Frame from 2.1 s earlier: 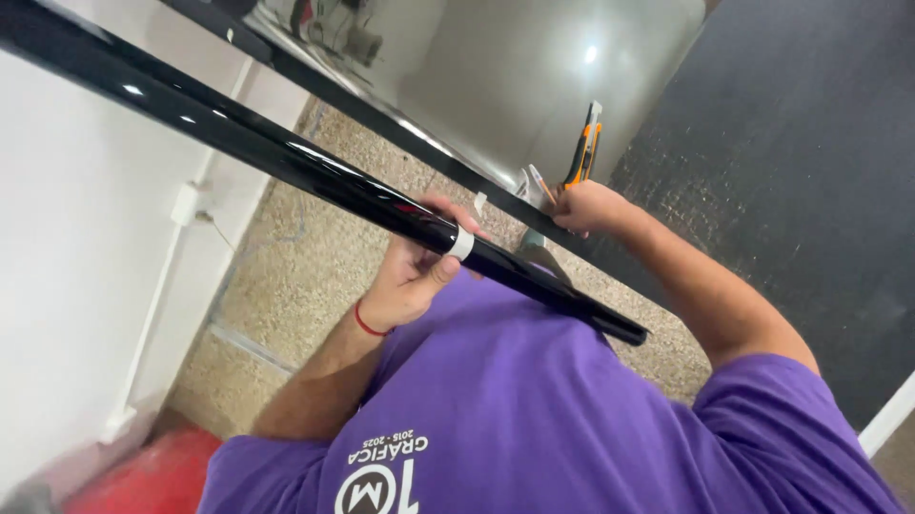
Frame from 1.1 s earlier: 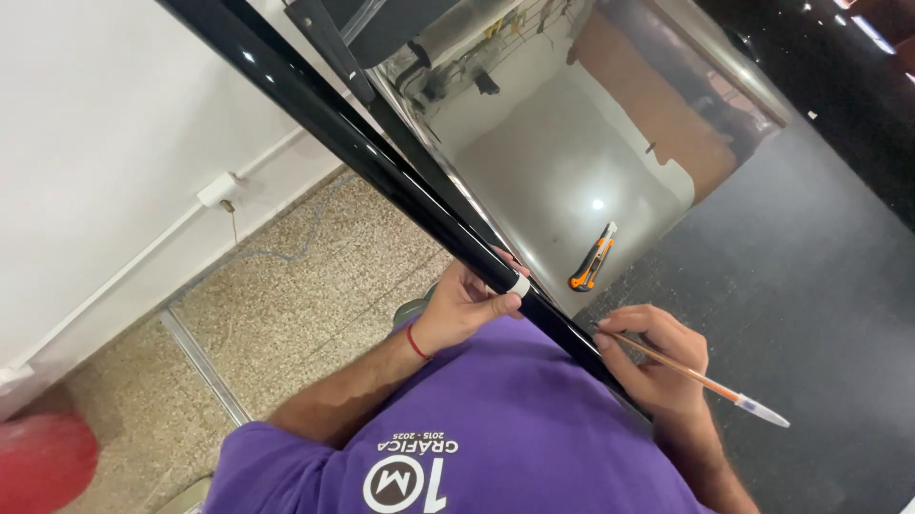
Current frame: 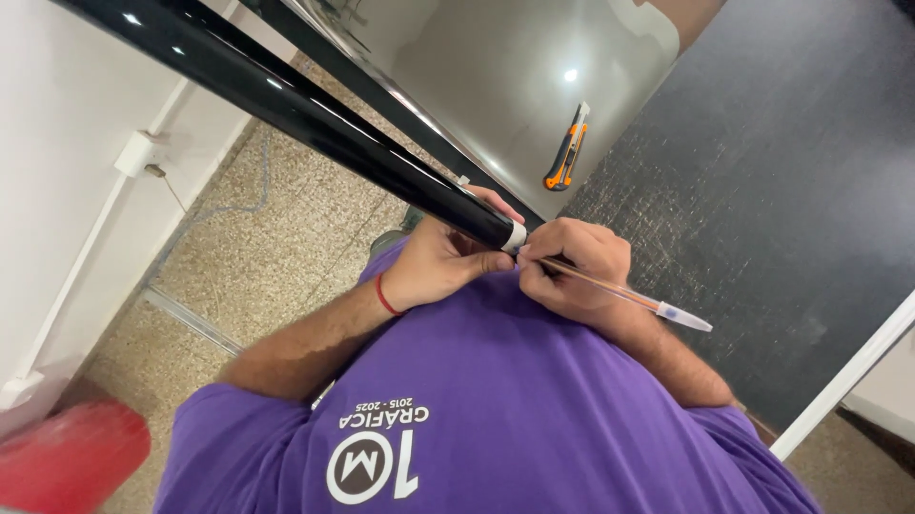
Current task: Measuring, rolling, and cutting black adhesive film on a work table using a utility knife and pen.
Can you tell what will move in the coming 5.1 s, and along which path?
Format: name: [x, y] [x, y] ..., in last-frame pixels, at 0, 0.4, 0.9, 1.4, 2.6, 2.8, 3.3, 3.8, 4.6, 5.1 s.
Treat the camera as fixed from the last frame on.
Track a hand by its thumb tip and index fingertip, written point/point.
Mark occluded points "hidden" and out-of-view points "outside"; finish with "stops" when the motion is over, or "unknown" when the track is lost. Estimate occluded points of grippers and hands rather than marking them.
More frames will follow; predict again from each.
black film roll with white tape band: [436, 196] [436, 196] [437, 203] [439, 215] [436, 214] [438, 213] [440, 214] [441, 215] [468, 197] [770, 209]
orange ballpoint pen: [618, 291] [622, 286] [634, 293] [610, 308] [613, 295] [626, 289] [614, 283] [622, 278] [701, 294] [720, 380]
left hand: [515, 259]/[511, 206] [518, 257]/[512, 205] [519, 265]/[517, 213] [513, 272]/[510, 224] [517, 276]/[513, 228] [523, 276]/[516, 229] [518, 278]/[516, 230] [522, 279]/[519, 231] [539, 258]/[535, 215] [673, 259]/[694, 194]
right hand: [518, 247]/[529, 257] [523, 246]/[532, 255] [536, 255]/[553, 262] [515, 264]/[539, 271] [514, 265]/[539, 270] [530, 254]/[553, 262] [522, 256]/[542, 261] [528, 256]/[552, 262] [657, 240]/[617, 236] [701, 320]/[734, 345]

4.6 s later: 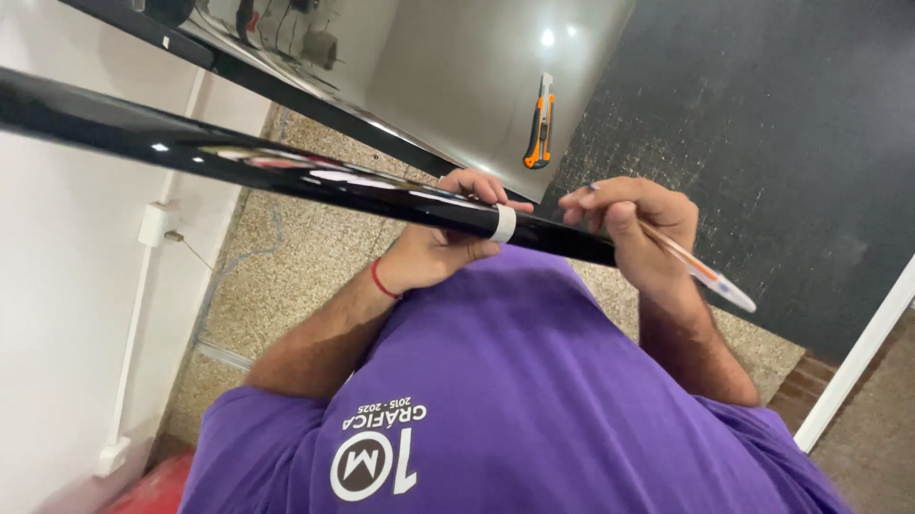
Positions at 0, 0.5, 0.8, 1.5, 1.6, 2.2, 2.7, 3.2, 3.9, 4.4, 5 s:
black film roll with white tape band: [422, 204] [759, 134] [844, 216] [691, 279] [688, 337] outside outside outside outside outside hidden
orange ballpoint pen: [675, 248] [786, 328] [779, 326] [677, 481] outside outside outside outside outside outside outside
left hand: [506, 247]/[492, 205] [662, 212]/[671, 139] [630, 231]/[639, 195] [704, 264]/[701, 215] [706, 288]/[709, 267] outside outside outside outside outside outside
right hand: [614, 204]/[582, 206] [710, 267]/[751, 286] [760, 284]/[781, 301] [648, 398]/[655, 419] [627, 435]/[630, 454] outside outside outside outside outside outside

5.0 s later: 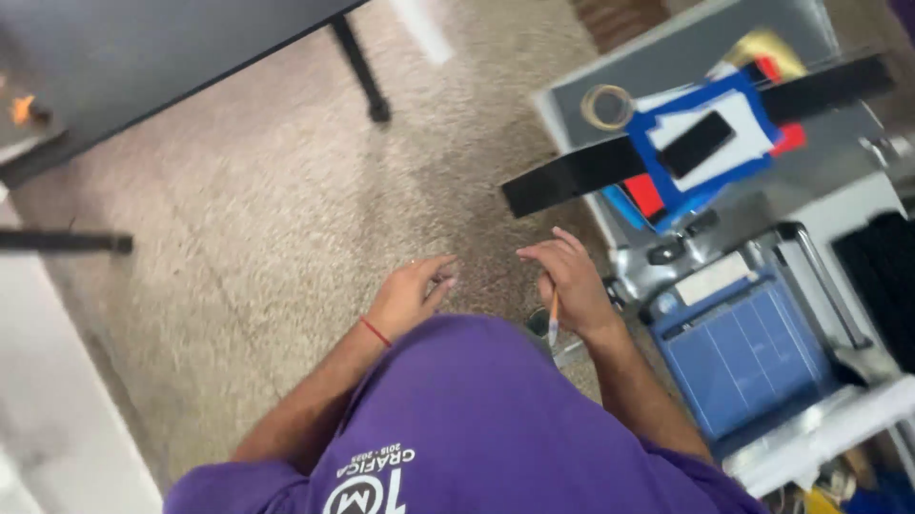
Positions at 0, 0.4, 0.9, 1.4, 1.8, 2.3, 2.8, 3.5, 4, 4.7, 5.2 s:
orange ballpoint pen: [555, 310] [316, 265] [106, 154] outside [66, 69] [196, 23] outside stops
orange and black utility knife: [24, 110] [24, 110] [24, 110] [11, 90] [74, 70] [204, 33] [123, 21] stops
glossy dark film sheet: [98, 129] [98, 129] [98, 129] [98, 129] [62, 138] [56, 132] [54, 117] [87, 120] [109, 136] [110, 121] [98, 100]
left hand: [452, 282]/[456, 258] [263, 307]/[257, 285] [98, 276]/[87, 265] outside outside outside outside outside outside outside outside
right hand: [541, 271]/[521, 253] [313, 241]/[297, 245] [116, 155]/[118, 147] [16, 112]/[38, 78] [81, 80]/[96, 64] [207, 48]/[223, 29] outside [23, 168]/[29, 154] [17, 167]/[11, 149] [11, 166]/[8, 152] outside

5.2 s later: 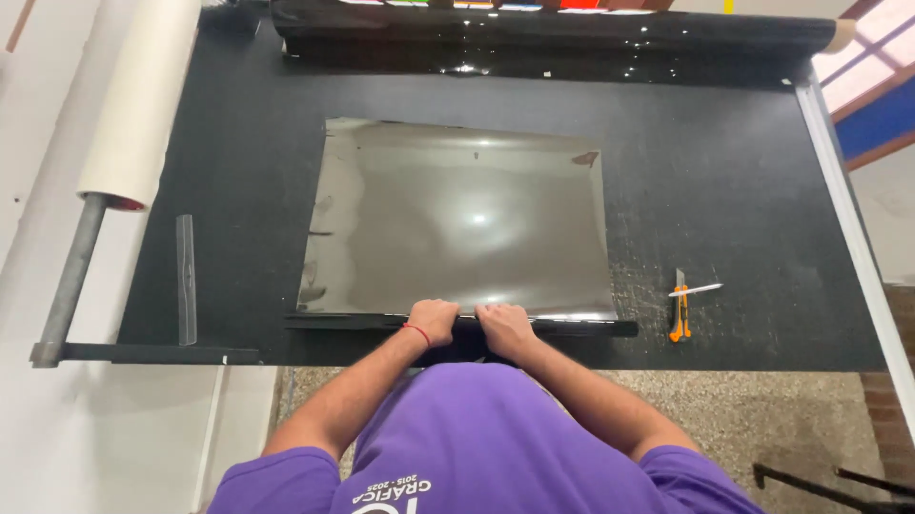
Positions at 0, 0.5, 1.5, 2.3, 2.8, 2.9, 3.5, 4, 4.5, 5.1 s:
glossy dark film sheet: [457, 228] [463, 232] [470, 243] [471, 247] [468, 247] [468, 249] [462, 257] [465, 259] [462, 267] [462, 273]
left hand: [445, 327]/[452, 321] [453, 322]/[462, 315] [459, 327]/[473, 319] [463, 321]/[474, 315] [459, 320]/[474, 310] [460, 326]/[474, 308] [463, 327]/[475, 314] [459, 316]/[469, 308] [458, 326]/[470, 316] [457, 319]/[465, 309]

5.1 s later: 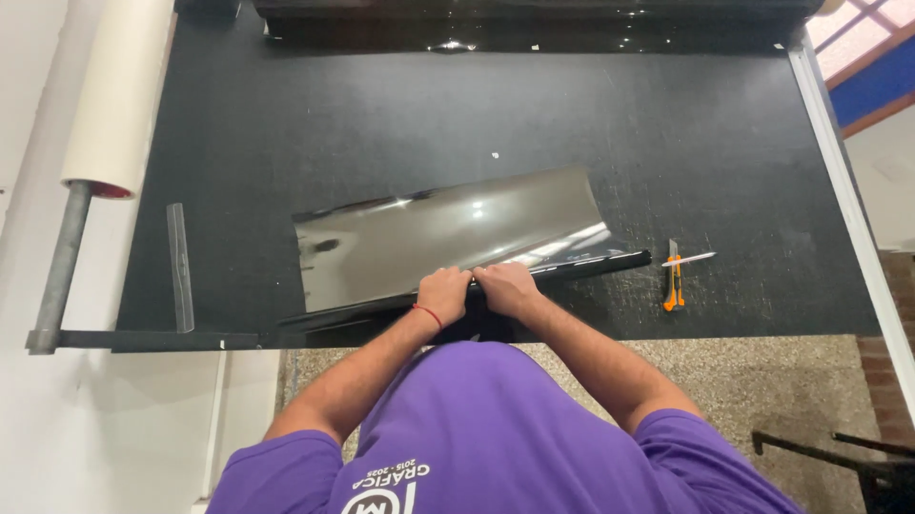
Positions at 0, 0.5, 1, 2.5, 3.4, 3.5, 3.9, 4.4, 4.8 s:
glossy dark film sheet: [457, 250] [461, 248] [462, 249] [468, 256] [470, 261] [472, 266] [471, 263] [474, 262] [479, 265]
left hand: [455, 296]/[462, 286] [463, 302]/[467, 282] [454, 289]/[461, 280] [458, 283]/[467, 274] [458, 275]/[465, 267] [458, 278]/[465, 267] [456, 272]/[462, 266] [458, 271]/[463, 260] [461, 268]/[468, 260]
right hand: [491, 294]/[483, 280] [490, 292]/[483, 282] [491, 294]/[483, 279] [493, 283]/[486, 272] [491, 272]/[485, 257] [496, 275]/[489, 263] [491, 286]/[487, 258] [494, 281]/[491, 257] [502, 279]/[497, 260]

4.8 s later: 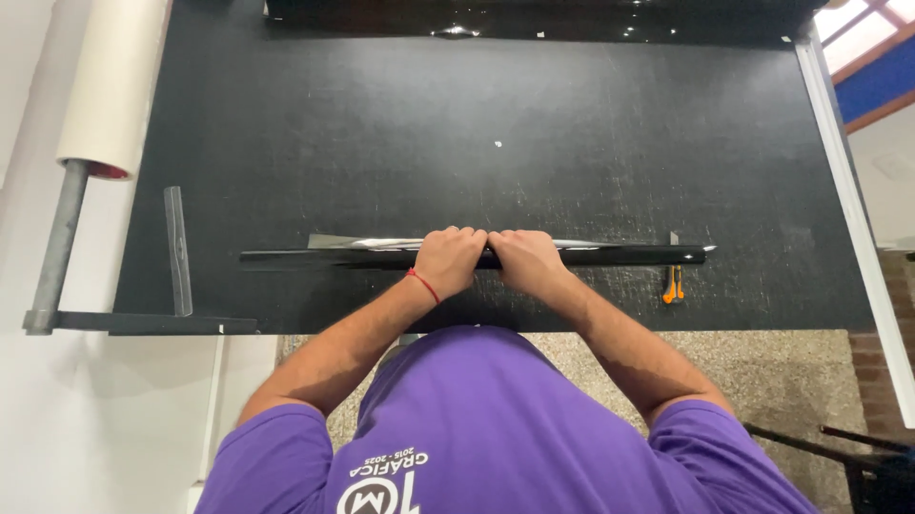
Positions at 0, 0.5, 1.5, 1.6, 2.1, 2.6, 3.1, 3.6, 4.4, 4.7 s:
glossy dark film sheet: [483, 256] [487, 254] [486, 257] [484, 258] [484, 254] [485, 251] [490, 254] [494, 250] [499, 251] [517, 239]
left hand: [465, 259]/[473, 251] [468, 258]/[475, 249] [470, 257]/[476, 249] [467, 268]/[473, 255] [468, 256]/[471, 250] [467, 262]/[473, 246] [469, 255]/[480, 245] [478, 247]/[484, 238] [484, 256]/[485, 249] [482, 271]/[482, 201]
right hand: [506, 270]/[501, 251] [506, 264]/[505, 250] [505, 273]/[500, 254] [503, 278]/[499, 251] [500, 274]/[498, 245] [505, 264]/[501, 245] [510, 264]/[508, 246] [514, 261]/[510, 246] [513, 259]/[515, 244] [545, 252]/[550, 234]

